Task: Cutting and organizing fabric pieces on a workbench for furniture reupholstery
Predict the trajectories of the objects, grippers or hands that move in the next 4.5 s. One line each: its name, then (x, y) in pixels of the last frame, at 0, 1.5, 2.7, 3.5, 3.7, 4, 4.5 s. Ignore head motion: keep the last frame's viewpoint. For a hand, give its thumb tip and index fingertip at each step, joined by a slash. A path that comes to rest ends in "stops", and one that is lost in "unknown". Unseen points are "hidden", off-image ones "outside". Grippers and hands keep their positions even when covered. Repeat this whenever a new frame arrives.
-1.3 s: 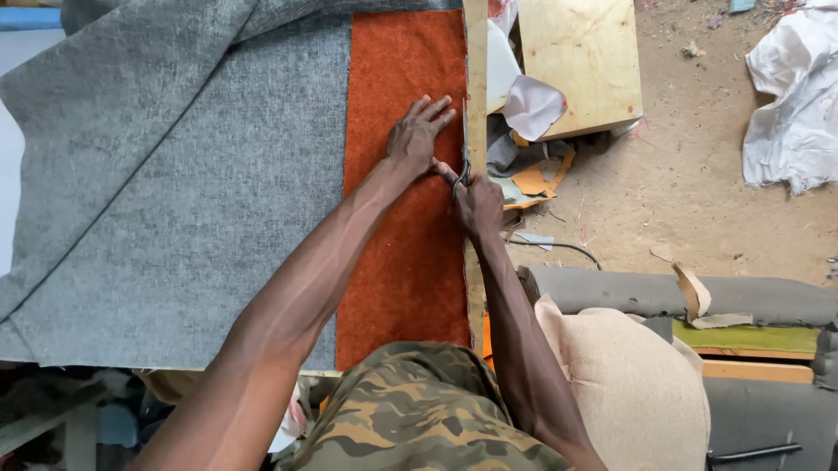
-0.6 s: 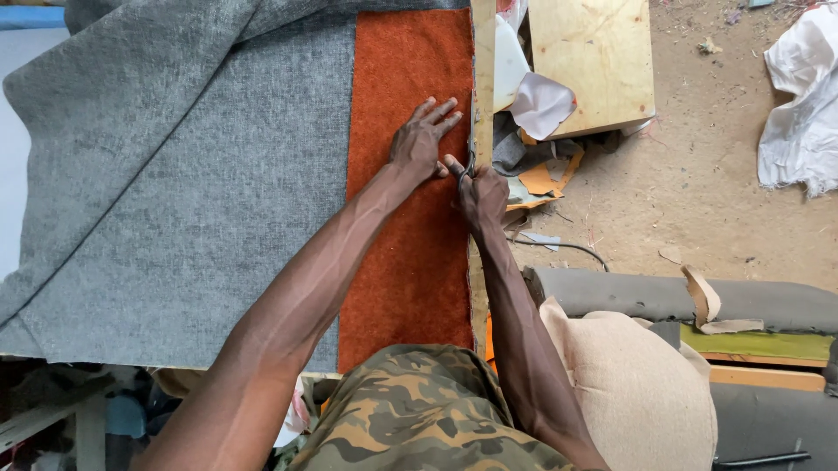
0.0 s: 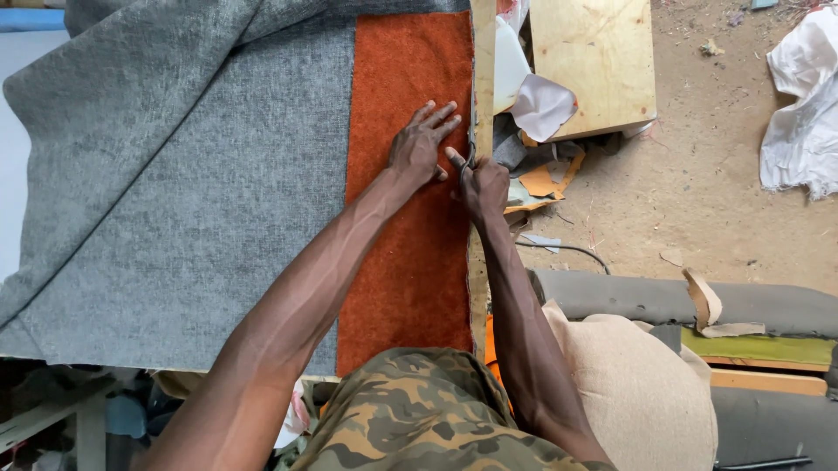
black-handled metal scissors: (471, 156) (474, 97) (477, 79) (500, 387) (490, 372) (503, 379) (489, 466)
left hand: (441, 180)/(456, 120) (430, 151)/(456, 122) (446, 175)/(458, 115) (460, 296)/(443, 256) (437, 385)/(422, 339) (427, 397)/(413, 351) (367, 388)/(338, 359)
right hand: (462, 162)/(474, 179) (457, 106)/(469, 130) (491, 59)/(468, 115) (475, 386)/(489, 405) (467, 377)/(491, 389) (475, 388)/(498, 397) outside

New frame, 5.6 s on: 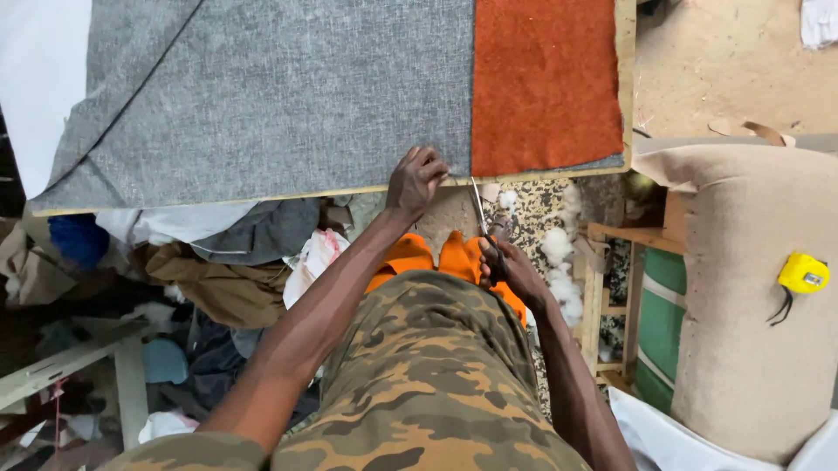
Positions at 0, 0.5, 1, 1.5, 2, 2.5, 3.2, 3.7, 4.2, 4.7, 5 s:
black-handled metal scissors: (483, 225) (470, 218) (469, 223) (474, 228) (472, 202) (468, 193) (465, 177) (470, 162) (469, 150) (469, 145) (470, 128)
large gray fabric sheet: (275, 81) (273, 76) (273, 80) (273, 82) (272, 88) (270, 86) (268, 78) (270, 76) (272, 59) (272, 54) (270, 49)
left hand: (448, 176)/(444, 174) (444, 176)/(442, 173) (447, 174)/(456, 165) (458, 171)/(460, 167) (460, 173)/(458, 172) (458, 174)/(456, 174) (455, 175)/(455, 169) (452, 171)/(454, 163) (445, 160)/(450, 151) stops
right hand: (473, 242)/(477, 263) (457, 231)/(461, 248) (459, 235)/(459, 254) (462, 241)/(465, 261) (457, 214)/(462, 233) (454, 204)/(462, 227) (448, 189)/(459, 211) (453, 171)/(460, 198) (453, 163)/(459, 187) (454, 160)/(465, 182) (455, 138)/(462, 168)

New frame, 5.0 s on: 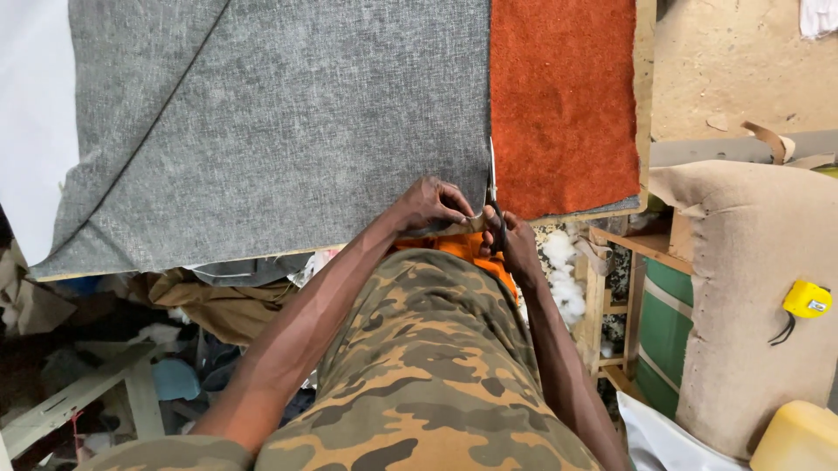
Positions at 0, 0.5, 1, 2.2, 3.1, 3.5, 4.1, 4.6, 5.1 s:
black-handled metal scissors: (494, 194) (491, 175) (490, 156) (495, 194) (493, 183) (493, 183) (490, 139) (490, 139) (489, 116)
left hand: (467, 224)/(471, 213) (466, 221)/(469, 212) (466, 224)/(469, 212) (424, 104)/(411, 73) stops
right hand: (479, 207)/(486, 231) (478, 189)/(484, 215) (480, 172)/(486, 196) (484, 213)/(478, 233) (485, 203)/(490, 221) (484, 202)/(488, 218) (483, 157)/(483, 173) (475, 159)/(481, 179) (476, 138)/(480, 158)

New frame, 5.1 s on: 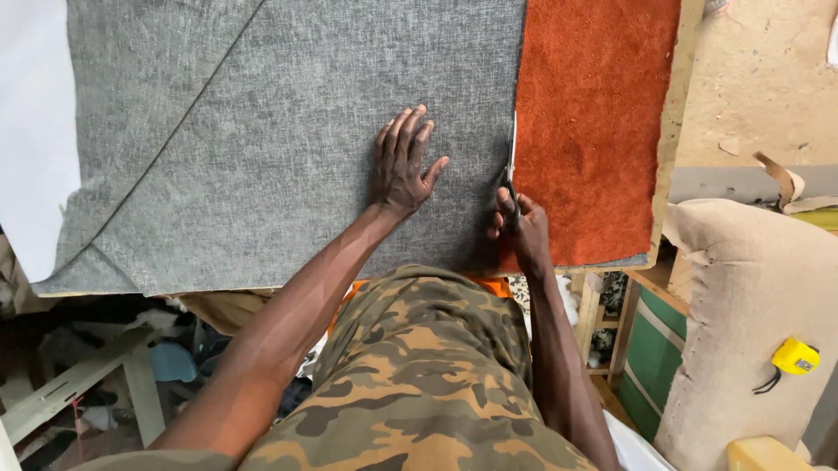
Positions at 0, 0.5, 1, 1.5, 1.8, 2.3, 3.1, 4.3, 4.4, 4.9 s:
black-handled metal scissors: (509, 170) (513, 144) (515, 122) (516, 97) (517, 86) (520, 59) outside outside outside outside
left hand: (449, 158)/(431, 124) (448, 156)/(430, 121) (448, 153)/(430, 117) (447, 152)/(430, 116) (447, 149)/(429, 115) (446, 148)/(428, 113) (446, 145)/(428, 108) (446, 140)/(428, 104) stops
right hand: (495, 192)/(496, 210) (494, 162)/(496, 188) (496, 138)/(496, 164) (500, 117)/(501, 143) (497, 107)/(507, 133) (501, 78)/(509, 106) (520, 7)/(518, 48) outside outside outside

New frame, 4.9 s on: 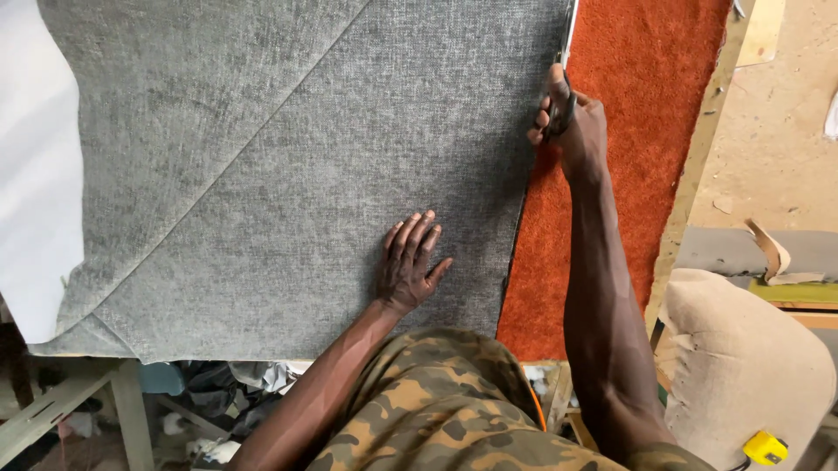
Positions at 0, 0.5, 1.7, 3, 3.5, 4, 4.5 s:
black-handled metal scissors: (564, 59) (575, 25) (559, 60) (624, 466) (705, 430) outside outside
left hand: (451, 258)/(438, 227) (451, 258)/(439, 226) (456, 264)/(441, 231) (544, 359)/(542, 318) (631, 355)/(625, 314) (673, 391)/(694, 356) (692, 301)/(691, 274)
right hand: (554, 73)/(543, 104) (562, 36)/(549, 74) (536, 54)/(537, 101) (594, 460)/(591, 470) (682, 432)/(681, 449) (808, 443)/(804, 468) outside

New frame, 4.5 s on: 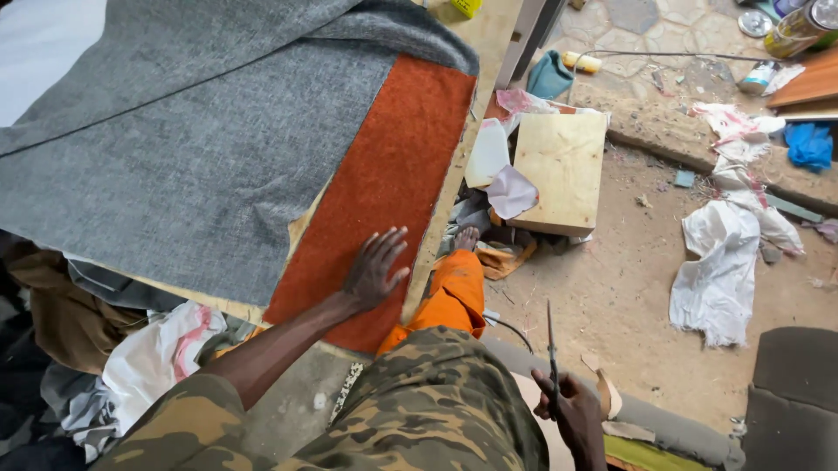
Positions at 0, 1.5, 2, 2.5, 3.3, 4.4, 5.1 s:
black-handled metal scissors: (553, 356) (500, 79) (508, 79) (492, 73) (470, 63) (441, 47) (434, 39)
left hand: (407, 269)/(407, 243) (483, 56)/(446, 42) (481, 48)/(441, 40) (477, 50)/(437, 43) (472, 46)/(434, 36) (469, 58)/(433, 44) (470, 50)/(431, 40)
right hand: (535, 371)/(547, 395) (510, 95)/(529, 86) (510, 93)/(528, 88) (500, 87)/(523, 79) (486, 73)/(495, 69) (455, 59)/(464, 55) (452, 50)/(459, 46)

